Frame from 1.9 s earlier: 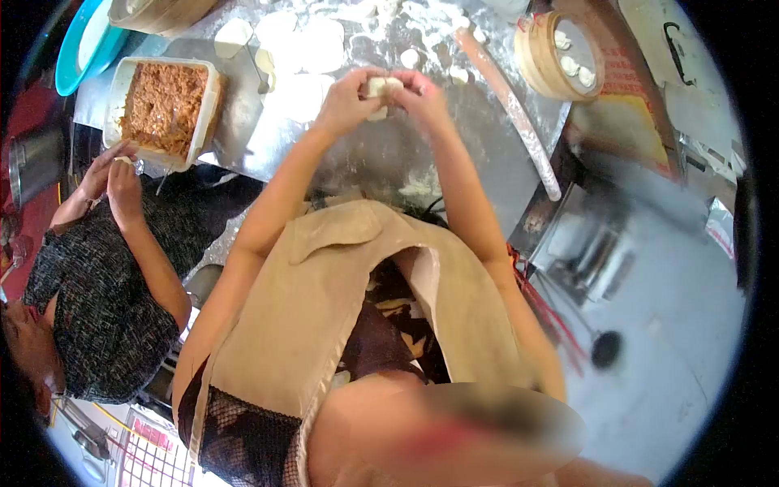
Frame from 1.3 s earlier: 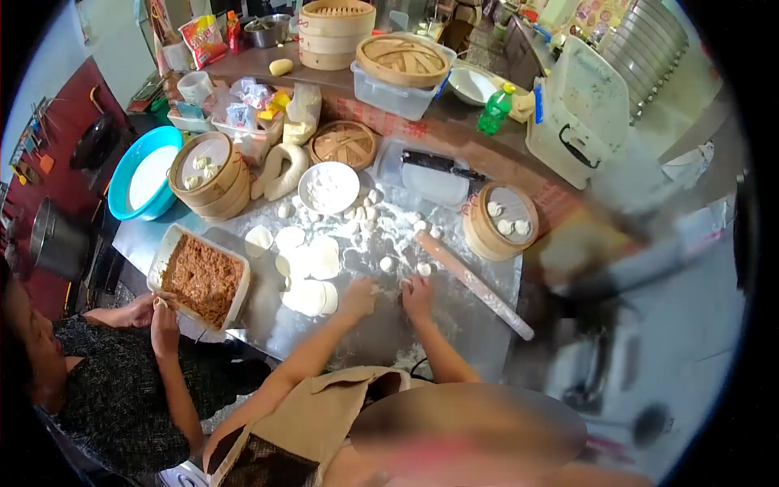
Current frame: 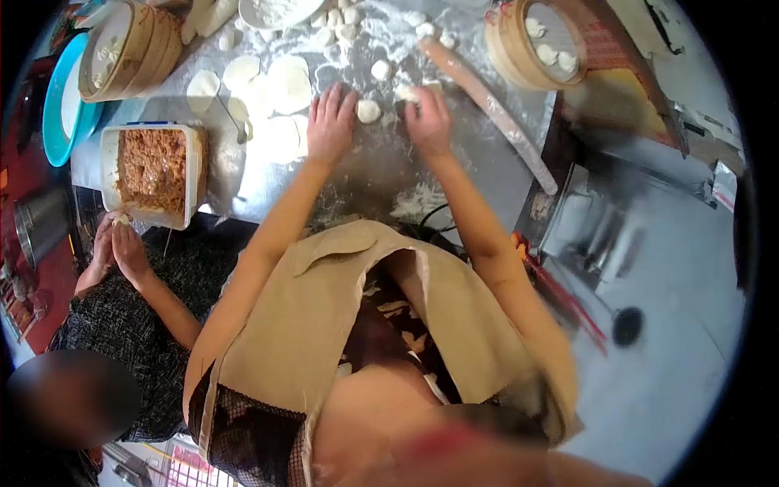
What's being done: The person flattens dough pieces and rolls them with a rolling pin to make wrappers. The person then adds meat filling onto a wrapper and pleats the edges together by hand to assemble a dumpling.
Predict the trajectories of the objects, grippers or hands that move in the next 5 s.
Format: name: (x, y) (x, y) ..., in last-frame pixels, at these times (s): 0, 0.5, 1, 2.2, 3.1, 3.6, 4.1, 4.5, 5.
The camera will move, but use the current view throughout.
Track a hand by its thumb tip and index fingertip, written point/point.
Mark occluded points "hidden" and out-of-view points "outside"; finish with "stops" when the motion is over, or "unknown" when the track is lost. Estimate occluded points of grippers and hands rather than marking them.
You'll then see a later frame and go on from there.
long wooden rolling pin: (497, 110) (497, 110) (497, 110) (490, 159) (496, 156) (484, 167) (464, 166) (457, 174) (457, 177)
white dough piece: hidden hidden hidden (387, 149) hidden hidden hidden (377, 94) (402, 132)
left hand: (351, 114)/(351, 91) (356, 95)/(361, 79) (302, 32)/(300, 16) (374, 117)/(368, 85) (416, 142)/(427, 119) (369, 126)/(373, 95) (352, 114)/(356, 93) (382, 106)/(375, 96) (287, 9)/(284, 5)
right hand: (407, 105)/(407, 95) (375, 86)/(373, 59) (366, 67)/(369, 44) (476, 152)/(495, 143) (483, 158)/(504, 145) (470, 171)/(473, 153) (440, 181)/(447, 156) (440, 166)/(450, 166) (444, 167)/(447, 166)

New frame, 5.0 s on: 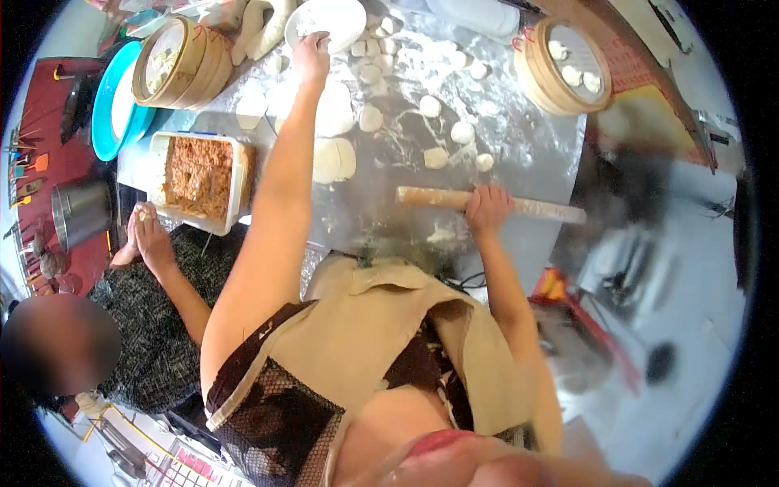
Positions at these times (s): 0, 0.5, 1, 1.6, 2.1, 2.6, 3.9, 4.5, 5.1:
long wooden rolling pin: (491, 203) (491, 204) (495, 206) (498, 214) (488, 194) (472, 217) (460, 216) (482, 215) (485, 221)
white dough piece: (436, 157) (436, 157) (438, 168) (441, 180) (429, 162) (413, 189) (381, 188) (367, 80) (367, 80)
white dough piece: (430, 106) (430, 106) (430, 106) (430, 106) (430, 106) (430, 106) hidden hidden (430, 192)
left hand: (328, 39)/(325, 35) (362, 59)/(358, 45) (448, 172)/(462, 149) (446, 180)/(447, 170) (431, 166)/(424, 160) (407, 187)/(400, 181) (374, 175)/(372, 167) (406, 112)/(408, 92) (440, 181)/(432, 170)
right hand: (477, 191)/(479, 191) (476, 195)/(479, 192) (477, 196)/(481, 196) (469, 193)/(475, 195) (452, 166)/(463, 158) (440, 190)/(456, 184) (419, 192)/(431, 195) (456, 205)/(465, 203) (457, 187)/(470, 187)

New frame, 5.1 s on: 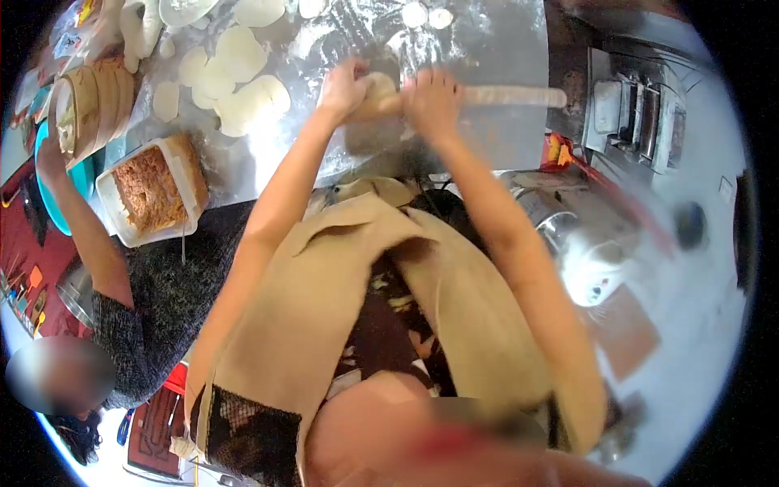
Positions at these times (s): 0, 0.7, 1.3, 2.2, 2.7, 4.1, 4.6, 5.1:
long wooden rolling pin: (455, 97) (440, 91) (420, 92) (413, 85) (453, 109) (468, 100) (468, 98) (453, 67)
white dough piece: (377, 88) (358, 90) (332, 90) (328, 96) (396, 55) (262, 6) (262, 6) hidden
white dough piece: (312, 7) (312, 7) (312, 7) (312, 7) (312, 7) hidden (393, 81) (377, 60)
left hand: (384, 72)/(373, 65) (351, 90)/(344, 86) (320, 78)/(314, 77) (325, 97)/(315, 91) (393, 51)/(386, 44) (333, 28)/(331, 11) (393, 68)/(381, 65) (376, 67)/(365, 68)
right hand: (407, 71)/(424, 67) (381, 77)/(391, 69) (362, 94)/(373, 84) (348, 77)/(358, 71) (417, 110)/(426, 104) (434, 100)/(444, 93) (417, 68)/(429, 66) (396, 49)/(410, 45)

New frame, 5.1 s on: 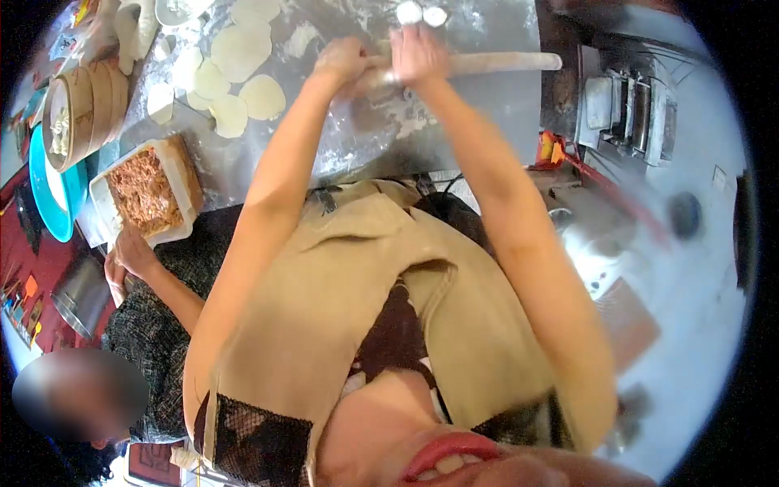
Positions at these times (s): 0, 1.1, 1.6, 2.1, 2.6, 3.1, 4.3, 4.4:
long wooden rolling pin: (450, 65) (427, 77) (434, 95) (468, 94) (458, 85) (445, 63) (420, 69) (418, 60)
white dough piece: (375, 58) (335, 89) (340, 91) outside outside hidden hidden hidden
white dough piece: (409, 13) (409, 13) (409, 13) (409, 13) (403, 79) (382, 56) (351, 77) (347, 70)
left hand: (374, 65)/(363, 66) (318, 75)/(315, 76) (323, 82)/(316, 74) (404, 75)/(391, 39) (402, 67)/(401, 54) (377, 54)/(369, 51) (336, 82)/(332, 78) (336, 70)/(332, 69)
right hand: (394, 47)/(407, 43) (364, 75)/(382, 70) (392, 107)/(400, 99) (446, 93)/(453, 86) (423, 66)/(433, 63) (396, 45)/(408, 36) (365, 53)/(381, 48) (356, 29)/(372, 28)

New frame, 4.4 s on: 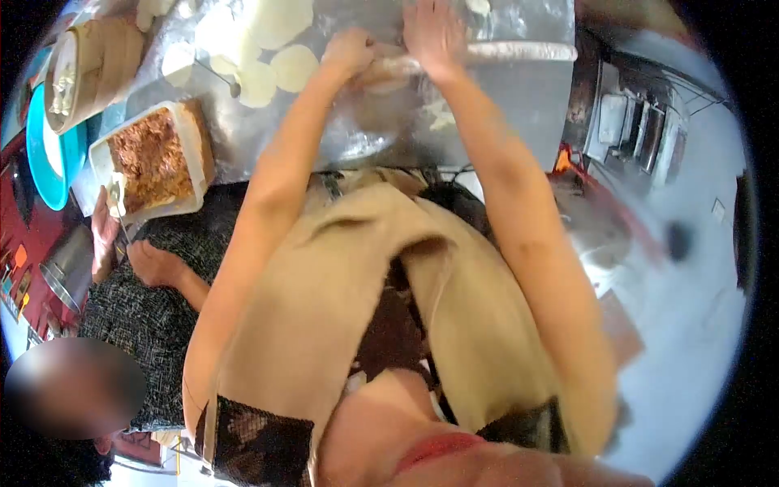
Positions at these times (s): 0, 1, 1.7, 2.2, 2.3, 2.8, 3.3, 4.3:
long wooden rolling pin: (460, 55) (492, 99) (484, 78) (484, 101) (488, 98) (494, 119) (492, 85) (462, 95)
white dough piece: (385, 54) (326, 4) stops
white dough piece: (478, 5) (478, 5) (445, 57) (422, 81) (426, 82) (470, 49) (436, 69) (387, 87)
left hand: (376, 51)/(369, 49) (398, 9)/outside (451, 61)/(441, 52) (422, 74)/(406, 73) (424, 76)/(411, 73) (463, 51)/(454, 42) (434, 66)/(421, 64) (374, 67)/(369, 67)
right hand: (403, 14)/(418, 15) (468, 94)/(481, 90) (463, 31)/(468, 40) (457, 84)/(470, 83) (457, 70)/(470, 74) (471, 108)/(478, 104) (460, 54)/(467, 53) (425, 71)/(431, 66)

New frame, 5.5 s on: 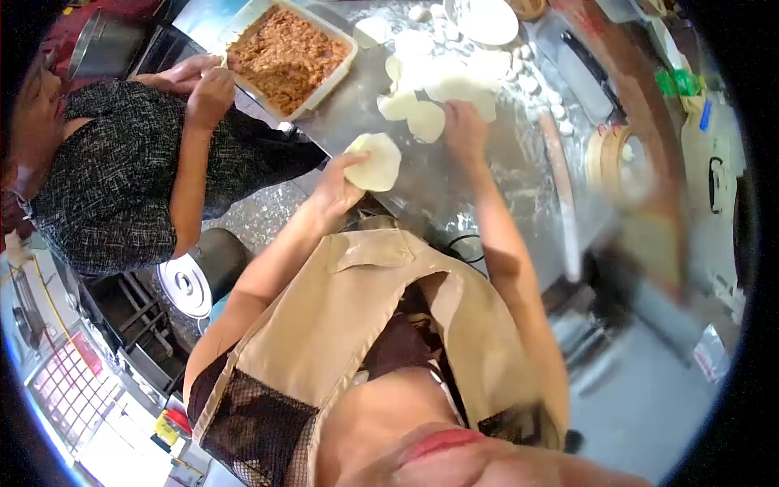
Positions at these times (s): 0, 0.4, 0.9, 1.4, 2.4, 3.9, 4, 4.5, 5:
thin metal spoon: (397, 71) (382, 60) (407, 83) (314, 39) (310, 78) (314, 95) (322, 93) (318, 66) (327, 138)
white dough piece: (372, 162) (295, 155) (280, 145) (282, 132) (285, 134) (283, 147) (283, 147) (276, 128) (286, 96)
left hand: (362, 156)/(371, 141) (267, 148)/(293, 126) (259, 142)/(283, 125) (270, 126)/(285, 115) (270, 130)/(285, 117) (267, 143)/(280, 130) (266, 143)/(280, 130) (255, 123)/(270, 109) (261, 95)/(277, 79)
right hand: (448, 106)/(449, 104) (378, 51)/(386, 48) (398, 80)/(405, 80) (327, 49)/(317, 48) (306, 88)/(301, 83) (302, 101)/(302, 99) (309, 97)/(312, 95) (318, 60)/(317, 63) (319, 123)/(306, 118)

